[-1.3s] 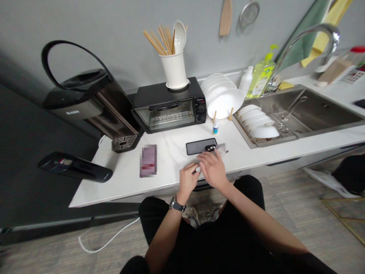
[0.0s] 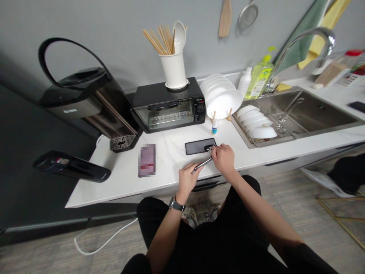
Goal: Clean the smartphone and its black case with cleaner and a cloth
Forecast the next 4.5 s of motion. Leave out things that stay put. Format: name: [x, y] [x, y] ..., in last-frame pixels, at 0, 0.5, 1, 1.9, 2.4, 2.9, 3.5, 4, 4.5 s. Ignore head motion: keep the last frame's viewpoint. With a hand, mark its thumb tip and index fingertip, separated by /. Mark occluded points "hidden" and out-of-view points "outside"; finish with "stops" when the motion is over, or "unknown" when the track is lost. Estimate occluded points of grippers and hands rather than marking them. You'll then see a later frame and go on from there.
black smartphone: [206, 161] [206, 164] [210, 160] [206, 156] [203, 156] [202, 154] [201, 151] hidden hidden
small white cleaning cloth: [213, 148] [208, 156] [198, 161] [210, 150] [202, 149] [214, 139] [203, 145] [194, 149] [206, 140]
left hand: [203, 167]/[204, 164] [201, 168]/[203, 167] [195, 170]/[198, 173] [207, 157]/[208, 155] [204, 158]/[205, 160] [201, 156]/[202, 156] [205, 152]/[205, 154] [201, 154]/[202, 157] [196, 152]/[199, 154]
right hand: [213, 147]/[212, 156] [207, 156]/[202, 154] [183, 175]/[179, 169] [218, 146]/[201, 149] [202, 148]/[199, 152] [188, 154]/[186, 153] [207, 135]/[198, 144] [193, 143]/[191, 148] [182, 153]/[182, 152]

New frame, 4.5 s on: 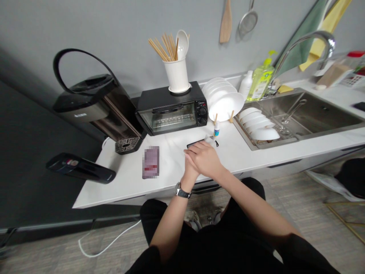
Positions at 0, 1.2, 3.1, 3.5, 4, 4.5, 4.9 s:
black smartphone: hidden [201, 154] hidden [203, 156] [206, 154] [211, 156] [217, 159]
small white cleaning cloth: [209, 142] [202, 149] [196, 156] [203, 149] [208, 145] [197, 159] [225, 149]
left hand: [199, 153]/[202, 155] [206, 154]/[205, 160] [204, 156]/[205, 157] [207, 155]/[207, 157] [209, 154]/[208, 160] [205, 159]/[205, 162] [217, 169]/[215, 155]
right hand: [186, 154]/[185, 154] [204, 138]/[197, 142] [194, 143]/[197, 149] [202, 137]/[198, 146] [208, 134]/[201, 146] [196, 149]/[198, 155] [233, 140]/[223, 153]

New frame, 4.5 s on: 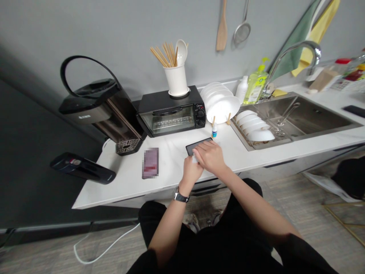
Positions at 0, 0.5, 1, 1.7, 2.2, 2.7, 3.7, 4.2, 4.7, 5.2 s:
small white cleaning cloth: [194, 158] [221, 148] [218, 151] [214, 155] [203, 165] [209, 152] [200, 154] [210, 160] [203, 165] [216, 152]
left hand: [202, 159]/[203, 161] [214, 168]/[213, 155] [209, 166]/[203, 153] [202, 172]/[198, 153] [193, 172]/[191, 154] [198, 172]/[195, 154] [196, 172]/[193, 153] [198, 173]/[191, 152] [193, 172]/[189, 153] [198, 173]/[190, 152]
right hand: [194, 149]/[196, 155] [228, 139]/[219, 152] unknown

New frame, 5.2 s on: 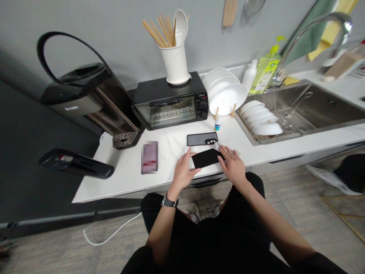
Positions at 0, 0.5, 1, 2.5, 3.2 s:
small white cleaning cloth: [218, 148] [197, 164] [215, 145] [216, 152] [200, 162]
right hand: [217, 159]/[217, 149] [195, 177]/[192, 166] [211, 157]/[212, 147] [219, 165]/[216, 154] [203, 177]/[200, 163]

